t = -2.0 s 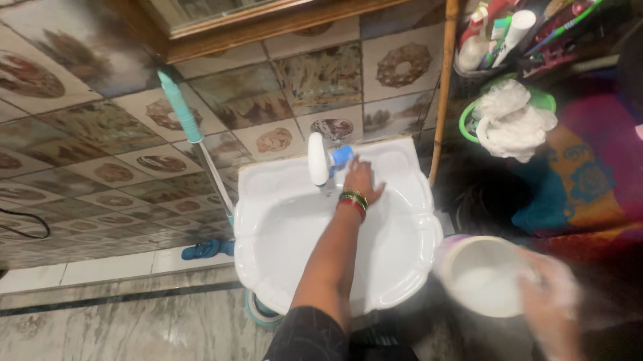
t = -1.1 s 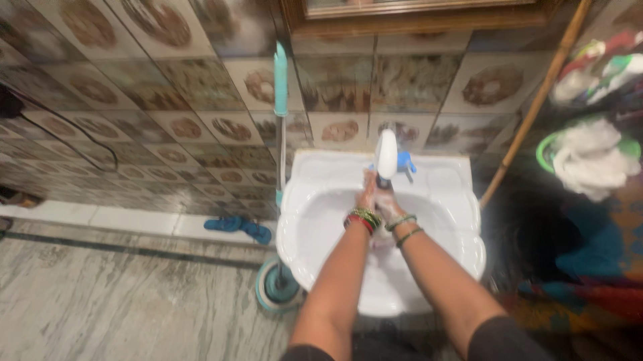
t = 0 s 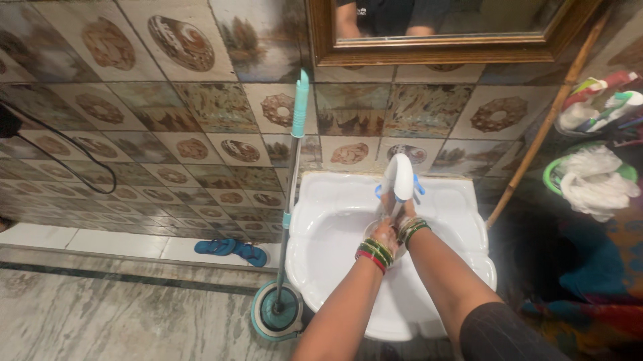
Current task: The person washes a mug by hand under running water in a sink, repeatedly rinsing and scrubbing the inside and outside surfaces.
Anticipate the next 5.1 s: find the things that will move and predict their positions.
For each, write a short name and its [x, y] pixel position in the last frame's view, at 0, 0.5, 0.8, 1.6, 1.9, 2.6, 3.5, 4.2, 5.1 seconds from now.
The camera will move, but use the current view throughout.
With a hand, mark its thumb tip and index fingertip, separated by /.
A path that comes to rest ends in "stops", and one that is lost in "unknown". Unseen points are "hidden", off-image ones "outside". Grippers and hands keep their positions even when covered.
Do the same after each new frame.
left hand: [384, 210]/[391, 213] [385, 193]/[384, 193] [383, 189]/[388, 187] [364, 218]/[372, 225] [354, 228]/[358, 227] [354, 235]/[354, 242] [388, 200]/[394, 202] [370, 222]/[367, 219] [378, 209]/[376, 215]
right hand: [375, 196]/[381, 185] [370, 200]/[369, 195] [390, 201]/[390, 195] [389, 198]/[385, 201] [400, 194]/[392, 192] [436, 180]/[432, 185] [421, 152]/[414, 158] [388, 206]/[388, 208] [395, 202]/[389, 203]

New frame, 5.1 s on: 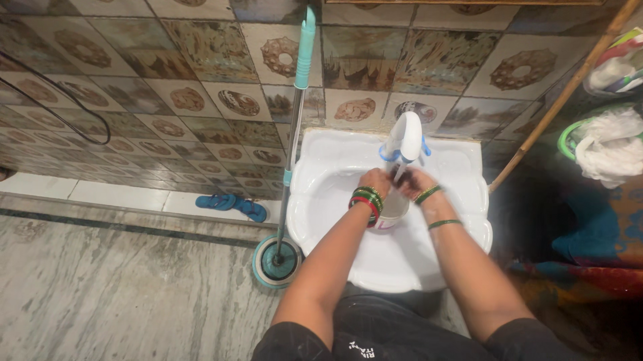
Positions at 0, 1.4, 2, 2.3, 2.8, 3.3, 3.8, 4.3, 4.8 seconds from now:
left hand: [387, 171]/[384, 177] [335, 225]/[310, 185] [337, 223]/[311, 185] [336, 224]/[310, 186] [336, 223]/[310, 184] [336, 224]/[311, 186] [337, 224]/[311, 185] [337, 212]/[313, 186] [400, 157]/[404, 161]
right hand: [405, 164]/[399, 164] [405, 154]/[396, 153] [406, 161]/[398, 161] [415, 161]/[411, 152] [407, 142]/[394, 139] [395, 146]/[383, 148] [384, 151]/[378, 154] [394, 153]/[387, 155] [446, 127]/[439, 124]

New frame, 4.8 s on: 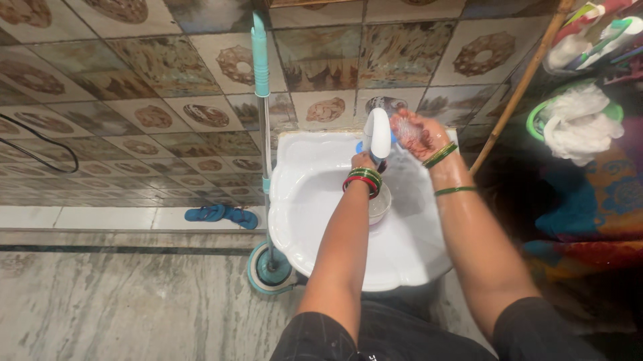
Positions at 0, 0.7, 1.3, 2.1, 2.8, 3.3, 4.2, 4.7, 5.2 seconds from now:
left hand: [373, 152]/[378, 156] [356, 186]/[351, 171] [307, 225]/[285, 186] [313, 222]/[290, 184] [312, 226]/[290, 189] [312, 221]/[285, 184] [310, 219]/[282, 189] stops
right hand: [411, 119]/[404, 116] [411, 166]/[424, 145] [355, 166]/[352, 169] [366, 152]/[360, 154] [323, 171]/[331, 149] [323, 192]/[314, 187] [352, 162]/[351, 168] [367, 158]/[362, 164] [377, 160]/[366, 164]

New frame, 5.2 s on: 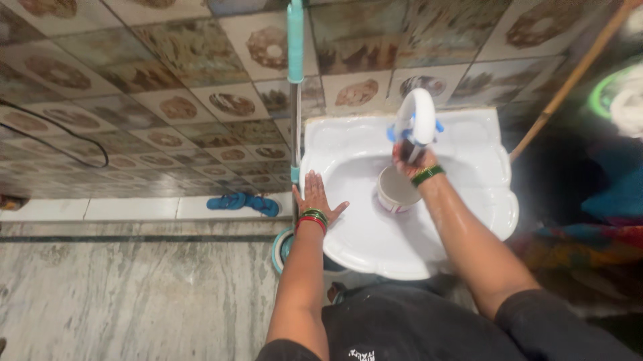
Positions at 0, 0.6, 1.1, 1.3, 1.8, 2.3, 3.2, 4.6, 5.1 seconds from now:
left hand: [347, 202]/[319, 174] [412, 132]/[415, 140] [375, 130]/[381, 126] [380, 133]/[388, 130] [416, 136]/[414, 139] [373, 178]/[364, 171] [331, 248]/[299, 212] [371, 240]/[349, 207] [368, 170]/[368, 181]
right hand: [414, 140]/[402, 143] [479, 85]/[471, 81] [410, 137]/[405, 141] [433, 121]/[427, 123] [463, 80]/[450, 74] [401, 137]/[399, 142] [444, 176]/[454, 149] [410, 135]/[406, 140] [399, 141]/[391, 143]

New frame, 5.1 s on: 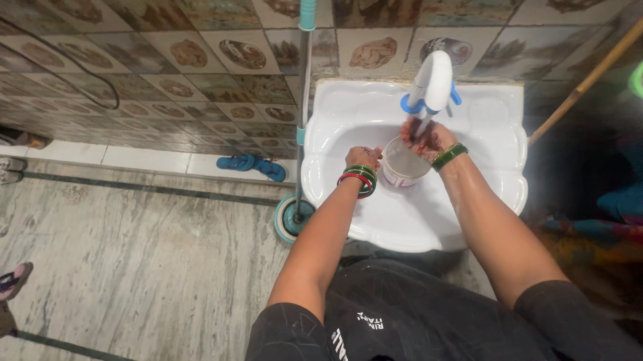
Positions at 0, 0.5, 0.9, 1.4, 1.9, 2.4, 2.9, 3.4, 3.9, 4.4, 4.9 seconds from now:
left hand: [381, 148]/[379, 161] [334, 184]/[324, 157] [324, 192]/[311, 167] [334, 187]/[322, 157] [333, 190]/[322, 155] [330, 188]/[319, 154] [329, 190]/[317, 155] [377, 226]/[369, 209] [399, 126]/[403, 132] [422, 121]/[419, 123] [378, 201]/[368, 187]
right hand: [416, 120]/[408, 122] [370, 155]/[365, 159] [426, 118]/[421, 119] [400, 119]/[396, 125] [356, 194]/[353, 187] [378, 231]/[377, 213] [416, 104]/[414, 109] [391, 197]/[397, 205] [419, 129]/[419, 133] [451, 236]/[454, 218] [412, 122]/[407, 126]

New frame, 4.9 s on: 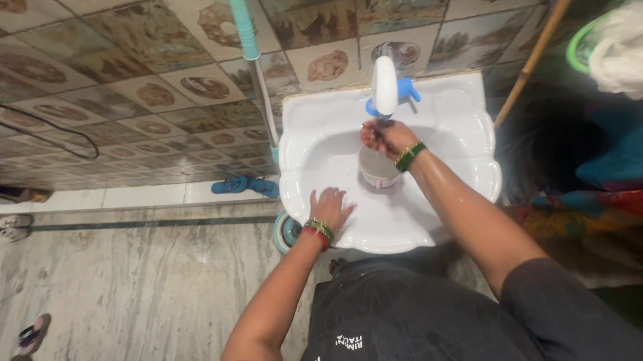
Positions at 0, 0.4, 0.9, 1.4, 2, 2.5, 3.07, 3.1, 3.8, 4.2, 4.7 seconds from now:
white plastic tub with pink label: [380, 166] [380, 166] [380, 166] [380, 166] [380, 166] [380, 166] [380, 166] [380, 166] [397, 177] [434, 187] [461, 142]
left hand: [354, 205]/[344, 192] [348, 254]/[347, 225] [337, 222]/[324, 207] [337, 217]/[325, 204] [337, 209]/[323, 206] [334, 210]/[322, 208] [336, 210]/[325, 209] [336, 211]/[325, 209] [340, 211]/[332, 208] [383, 138]/[386, 137] [402, 115]/[400, 111]
right hand: [374, 123]/[370, 128] [368, 125]/[367, 130] [386, 113]/[378, 121] [407, 97]/[403, 102] [453, 217]/[456, 189] [370, 162]/[367, 166] [396, 196]/[385, 183] [395, 192]/[386, 184] [397, 163]/[407, 160] [432, 175]/[440, 168] [466, 136]/[487, 124]

